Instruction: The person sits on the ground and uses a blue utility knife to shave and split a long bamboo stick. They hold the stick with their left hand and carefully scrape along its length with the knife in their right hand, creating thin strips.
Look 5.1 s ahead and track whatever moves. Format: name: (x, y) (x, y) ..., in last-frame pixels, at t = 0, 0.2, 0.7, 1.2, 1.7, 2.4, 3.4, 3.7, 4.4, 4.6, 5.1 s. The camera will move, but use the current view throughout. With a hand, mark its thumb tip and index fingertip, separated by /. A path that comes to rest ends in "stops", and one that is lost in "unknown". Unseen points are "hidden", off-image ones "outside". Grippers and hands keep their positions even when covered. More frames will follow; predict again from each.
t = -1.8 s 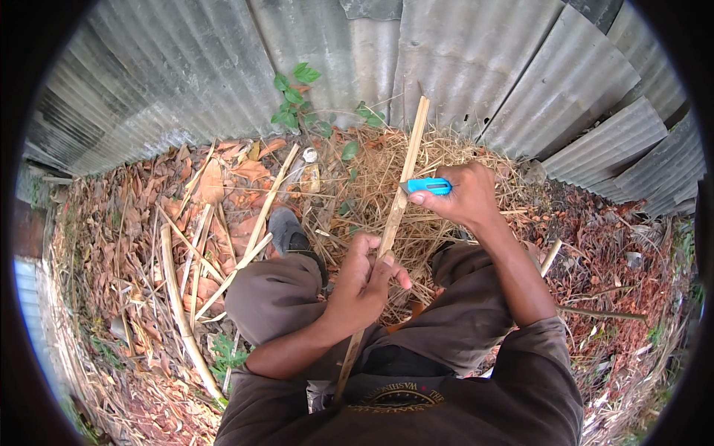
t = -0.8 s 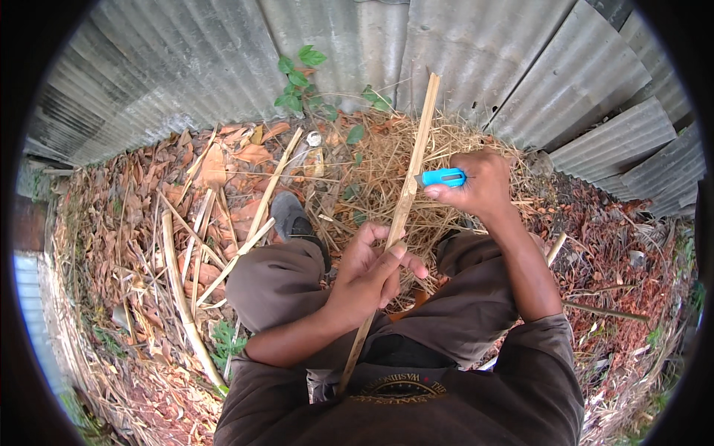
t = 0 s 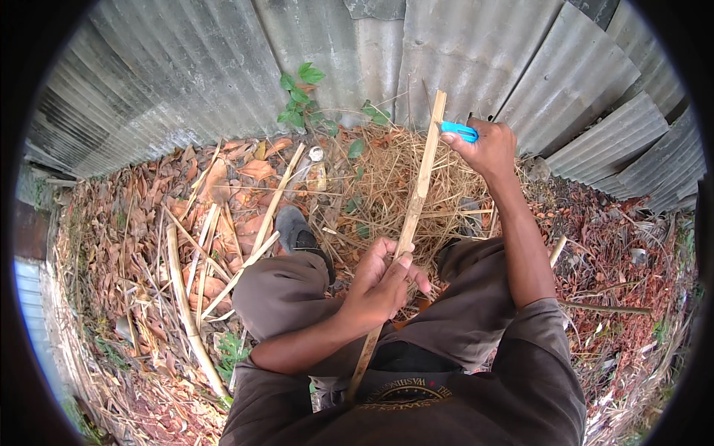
long flat bamboo strip: (406, 241) (405, 242) (404, 227) (402, 230) (400, 238) (414, 245) (406, 238) (411, 242) (407, 242) (401, 240) (419, 261)
blue utility knife: (461, 132) (470, 115) (456, 170) (445, 182) (451, 168) (504, 117) (453, 179) (468, 145) (464, 162) (451, 171) (491, 111)
left hand: (403, 257)/(411, 249) (408, 257)/(414, 252) (402, 244)/(407, 246) (405, 251)/(399, 251) (403, 256)/(399, 260) (411, 270)/(411, 270) (402, 262)/(405, 259) (407, 266)/(410, 265) (404, 261)/(408, 259) (398, 256)/(403, 255) (414, 281)/(418, 282)
right hand: (437, 137)/(469, 139) (456, 108)/(486, 128) (435, 182)/(462, 179) (425, 194)/(461, 184) (428, 179)/(455, 174) (490, 109)/(502, 139) (432, 189)/(467, 188) (445, 150)/(476, 152) (442, 169)/(472, 172) (427, 188)/(462, 182) (470, 107)/(485, 124)

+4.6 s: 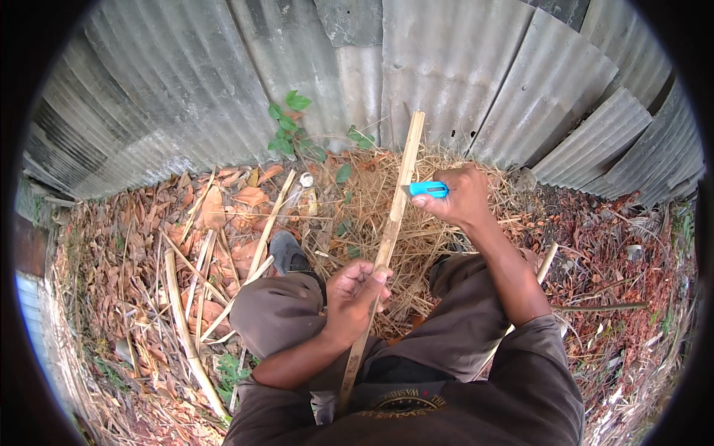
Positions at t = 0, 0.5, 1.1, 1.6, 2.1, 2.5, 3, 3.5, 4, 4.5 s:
long flat bamboo strip: (384, 258) (401, 276) (380, 256) (378, 258) (382, 271) (393, 277) (371, 256) (384, 266) (374, 264) (375, 264)
blue utility knife: (431, 190) (468, 128) (421, 197) (420, 192) (438, 162) (487, 134) (422, 206) (445, 158) (418, 204) (426, 183)
left hand: (381, 272)/(387, 271) (397, 294)/(402, 296) (384, 273)/(379, 274) (378, 277)/(375, 272) (378, 286)/(377, 280) (392, 288)/(389, 283) (368, 269)/(366, 259) (375, 280)/(376, 267) stops
right hand: (407, 207)/(443, 199) (446, 126)/(464, 141) (398, 212)/(437, 204) (400, 205)/(439, 192) (413, 174)/(447, 176) (471, 123)/(489, 150) (401, 224)/(438, 208) (419, 170)/(455, 175) (398, 219)/(436, 208) (406, 193)/(443, 188)

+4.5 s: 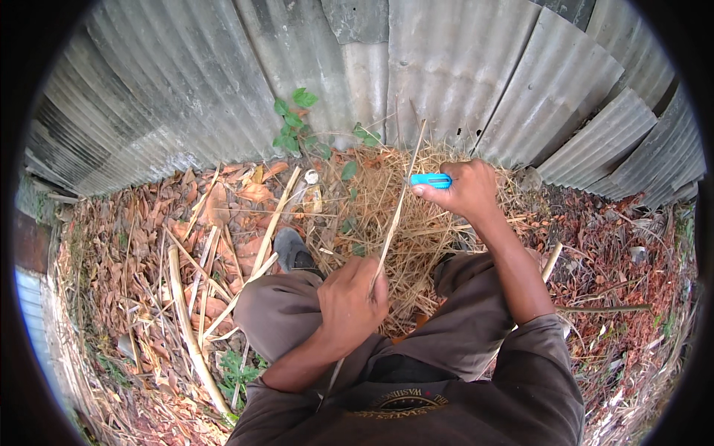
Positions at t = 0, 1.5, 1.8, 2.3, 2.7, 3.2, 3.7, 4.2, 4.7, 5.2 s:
blue utility knife: (433, 181) (436, 191) (427, 201) (461, 154) (437, 195) (448, 172) (438, 195) (426, 192) (446, 159) (441, 192)
left hand: (380, 276)/(379, 261) (379, 284)/(379, 271) (376, 282)/(376, 267) (384, 288)/(384, 272) (380, 281)/(382, 265) (382, 289)/(383, 278) (389, 269)/(388, 268) (382, 276)/(380, 269) stops
right hand: (414, 191)/(450, 187) (416, 203)/(452, 199) (408, 211)/(445, 200) (433, 167)/(465, 175) (417, 211)/(454, 198) (429, 179)/(460, 183) (416, 207)/(454, 204) (404, 207)/(442, 197) (425, 163)/(457, 169) (420, 200)/(452, 197)

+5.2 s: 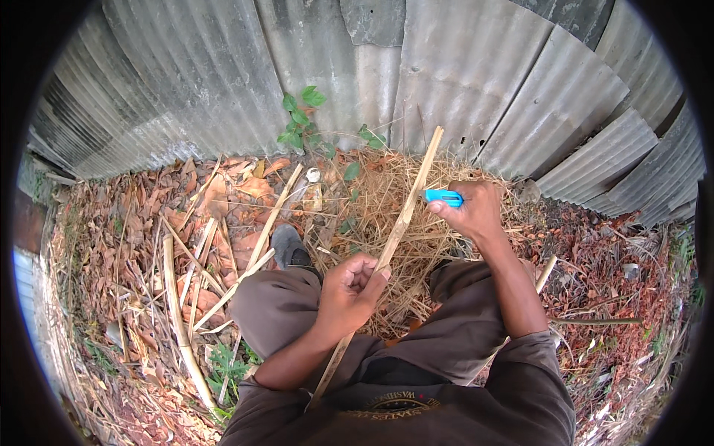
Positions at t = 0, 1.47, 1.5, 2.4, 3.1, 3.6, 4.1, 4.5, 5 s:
long flat bamboo strip: (383, 263) (399, 274) (410, 284) (384, 257) (396, 273) (385, 257) (396, 265) (423, 296) (380, 255)
blue utility knife: (445, 197) (468, 136) (486, 134) (430, 188) (470, 135) (439, 202) (448, 181) (508, 132) (430, 204)
left hand: (385, 272)/(382, 273) (398, 288)/(396, 287) (402, 293)/(400, 292) (384, 272)/(381, 266) (396, 290)/(392, 287) (383, 275)/(379, 270) (392, 286)/(390, 282) (412, 311)/(410, 307) (380, 274)/(375, 271)
right hand: (425, 204)/(455, 204) (455, 136)/(476, 156) (467, 125)/(485, 153) (408, 201)/(447, 192) (455, 130)/(476, 152) (415, 214)/(451, 205) (426, 189)/(460, 187) (495, 120)/(505, 153) (409, 219)/(440, 210)

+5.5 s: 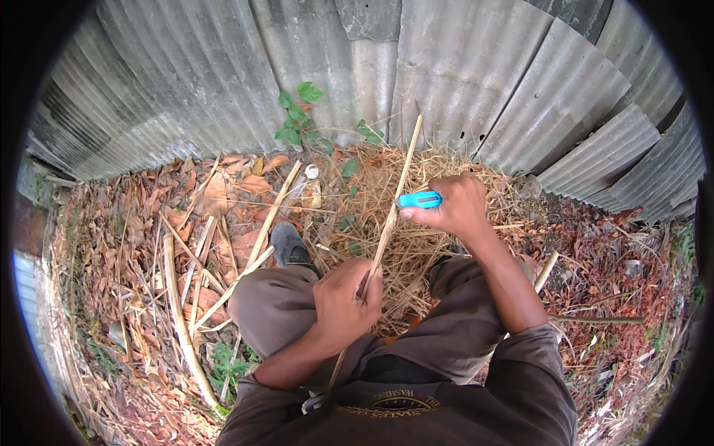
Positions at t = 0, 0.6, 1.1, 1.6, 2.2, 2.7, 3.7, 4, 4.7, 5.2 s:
long flat bamboo strip: (377, 259) (389, 265) (389, 265) (383, 266) (400, 275) (384, 260) (400, 260) (383, 258) (382, 260) (395, 268)
blue utility knife: (422, 200) (460, 180) (459, 151) (444, 171) (481, 159) (433, 201) (456, 172) (436, 201) (429, 205) (466, 153)
left hand: (375, 276)/(373, 271) (384, 283)/(381, 277) (381, 291)/(380, 285) (376, 289)/(376, 282) (391, 297)/(386, 291) (384, 277)/(379, 278) (392, 289)/(389, 289) (383, 276)/(379, 276) (379, 270)/(385, 267) (387, 280)/(394, 278)
right hand: (401, 216)/(437, 202) (435, 186)/(463, 189) (433, 159)/(464, 172) (422, 178)/(458, 183) (467, 151)/(479, 178) (413, 212)/(449, 208) (438, 169)/(461, 182) (416, 211)/(449, 205) (411, 215)/(444, 210) (445, 154)/(468, 167)

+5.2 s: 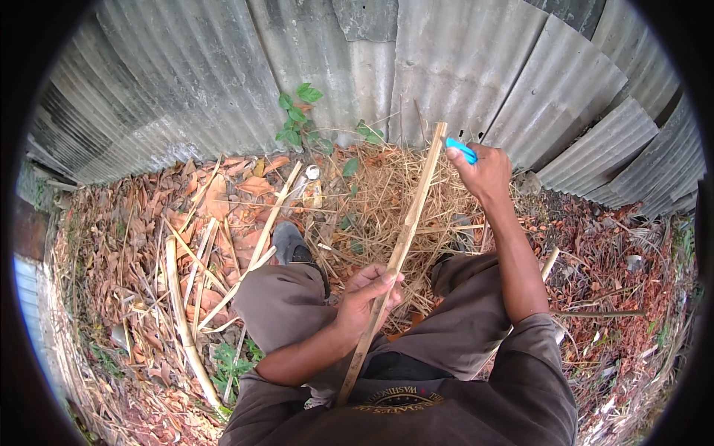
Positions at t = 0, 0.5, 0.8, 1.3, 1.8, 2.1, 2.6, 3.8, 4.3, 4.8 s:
long flat bamboo strip: (395, 264) (383, 256) (390, 261) (394, 265) (385, 259) (381, 259) (379, 261) (385, 258) (383, 262) (386, 265)
blue utility knife: (463, 151) (433, 188) (454, 156) (461, 140) (430, 207) (431, 191) (424, 210) (436, 180) (435, 181) (446, 154)
left hand: (387, 276)/(394, 274) (372, 274)/(387, 269) (379, 277)/(391, 274) (387, 280)/(400, 278) (374, 268)/(381, 270) (372, 272)/(383, 273) (371, 279)/(375, 278) (381, 274)/(385, 274) stops
right hand: (442, 151)/(465, 164) (413, 204)/(451, 194) (433, 159)/(461, 168) (445, 139)/(469, 154) (410, 224)/(444, 211) (412, 201)/(444, 197) (407, 212)/(440, 207) (415, 191)/(447, 185) (415, 189)/(444, 191) (427, 159)/(455, 165)

